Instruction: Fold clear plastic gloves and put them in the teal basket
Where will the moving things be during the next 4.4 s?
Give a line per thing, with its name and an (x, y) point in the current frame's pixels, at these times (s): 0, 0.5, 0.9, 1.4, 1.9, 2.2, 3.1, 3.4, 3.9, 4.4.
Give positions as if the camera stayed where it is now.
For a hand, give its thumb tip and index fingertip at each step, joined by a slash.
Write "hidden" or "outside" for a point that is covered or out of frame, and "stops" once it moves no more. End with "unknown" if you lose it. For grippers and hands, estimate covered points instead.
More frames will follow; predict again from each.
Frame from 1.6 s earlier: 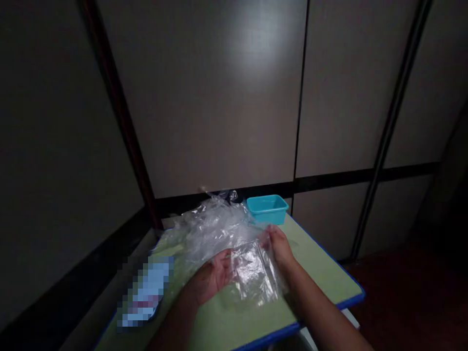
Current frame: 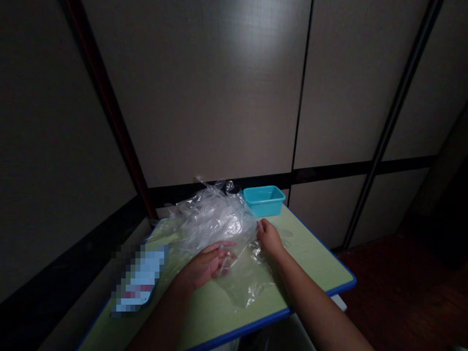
clear plastic glove: (243, 271) (243, 265) (245, 266) (239, 276) (243, 289) (257, 293) (233, 312) (226, 316) (239, 311) (233, 314)
left hand: (226, 248)/(232, 245) (224, 249)/(224, 251) (222, 245)/(212, 251) (219, 241)/(217, 234) (261, 290)/(240, 263) (254, 310)/(248, 270) (226, 302)/(220, 268) (221, 310)/(224, 275) (228, 310)/(222, 274) (230, 315)/(224, 276)
right hand: (257, 223)/(259, 231) (258, 223)/(258, 230) (250, 228)/(255, 231) (249, 238)/(243, 230) (266, 253)/(263, 258) (287, 261)/(282, 262) (241, 297)/(240, 267) (219, 323)/(220, 284) (255, 304)/(255, 272) (261, 289)/(263, 262)

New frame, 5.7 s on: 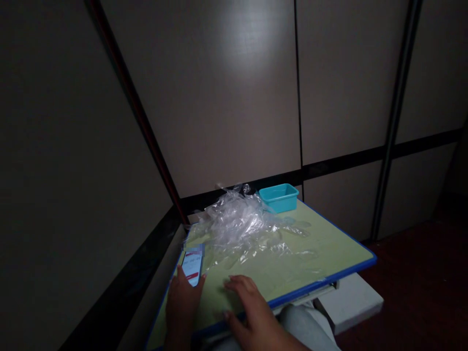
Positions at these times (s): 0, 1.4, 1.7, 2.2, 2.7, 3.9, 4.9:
smartphone: (192, 266) (282, 240) (341, 240) (336, 238) (335, 238) (385, 249) outside
left hand: (201, 272)/(179, 265) (297, 284)/(279, 263) unknown
right hand: (230, 318)/(225, 287) (291, 231)/(270, 242) (348, 231)/(324, 236) (340, 232)/(315, 237) (344, 235)/(317, 238) (398, 244)/(363, 243) (422, 225)/(386, 220)

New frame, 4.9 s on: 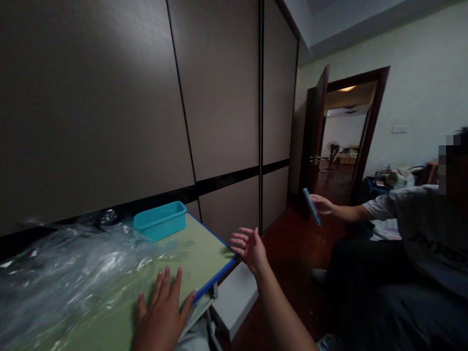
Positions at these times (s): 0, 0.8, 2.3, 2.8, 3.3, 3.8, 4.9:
clear plastic glove: (150, 288) (73, 346) outside outside outside (76, 350) outside
left hand: (186, 292)/(179, 272) (110, 350)/(105, 322) unknown
right hand: (255, 228)/(241, 230) (126, 341)/(132, 308) (138, 296)/(152, 285) (133, 301)/(134, 298) (150, 287)/(146, 281) (151, 284)/(151, 280) (105, 313)/(108, 292)

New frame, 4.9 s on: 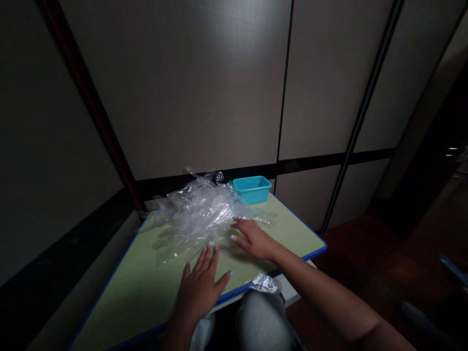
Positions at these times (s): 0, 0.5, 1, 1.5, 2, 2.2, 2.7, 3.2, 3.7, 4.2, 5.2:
clear plastic glove: (235, 256) (237, 257) (236, 256) (238, 256) (232, 266) (234, 264) (233, 267) (229, 265) (232, 264) (230, 267) (226, 263)
left hand: (227, 273)/(218, 250) (226, 273)/(217, 251) (218, 270)/(213, 252) (217, 271)/(213, 252) (217, 280)/(212, 259) (217, 277)/(212, 258) (215, 274)/(209, 255) unknown
right hand: (234, 239)/(231, 226) (249, 248)/(247, 231) (225, 264)/(219, 245) (253, 245)/(251, 230) (222, 256)/(216, 243) (236, 242)/(232, 230) (220, 262)/(212, 250) (232, 284)/(220, 258) (265, 292)/(247, 264) (257, 292)/(246, 284) (251, 252)/(250, 237)

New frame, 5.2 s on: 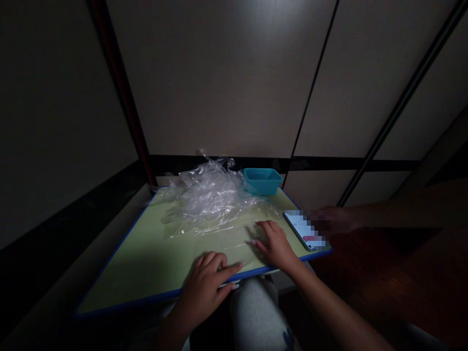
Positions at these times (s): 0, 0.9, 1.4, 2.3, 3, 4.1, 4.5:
clear plastic glove: (231, 248) (235, 248) (240, 243) (240, 243) (235, 246) (236, 248) (230, 244)
smartphone: (304, 229) (304, 229) (303, 228) (297, 219) (295, 214) stops
left hand: (233, 285)/(244, 265) (236, 284)/(242, 255) (235, 284)/(246, 263) (237, 286)/(245, 262) (216, 260)/(216, 237) (220, 264)/(218, 242) (215, 217)/(208, 224)
right hand: (256, 241)/(256, 227) (249, 296)/(240, 257) (305, 247)/(321, 228) (296, 230)/(309, 215) (225, 308)/(223, 264) (247, 284)/(245, 252) (240, 219)/(238, 219)

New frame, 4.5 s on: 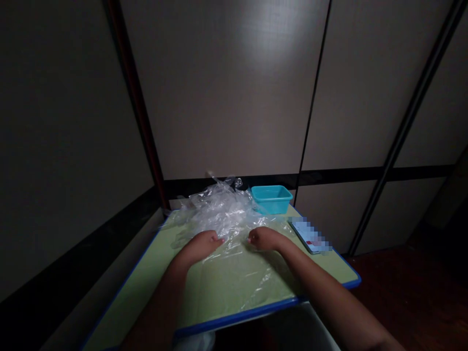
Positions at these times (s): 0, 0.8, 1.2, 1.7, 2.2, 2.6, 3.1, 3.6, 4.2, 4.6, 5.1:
clear plastic glove: (240, 273) (243, 275) (244, 274) (243, 274) (244, 271) (244, 273) (245, 273) (245, 272) (236, 273) (236, 274) (233, 279)
left hand: (224, 241)/(218, 249) (233, 255)/(228, 255) (232, 247)/(228, 248) (233, 253)/(225, 256) (227, 237)/(222, 253) (217, 224)/(228, 244) (222, 228)/(229, 250) (220, 225)/(229, 243) (221, 228)/(220, 239) (225, 282)/(223, 256) (224, 280)/(220, 256)
right hand: (250, 242)/(248, 242) (239, 250)/(243, 244) (241, 236)/(238, 231) (240, 247)/(244, 245) (244, 231)/(243, 241) (243, 236)/(234, 247) (243, 239)/(239, 252) (246, 240)/(250, 252) (249, 242)/(249, 256) (248, 261)/(245, 246) (239, 293)/(237, 262)

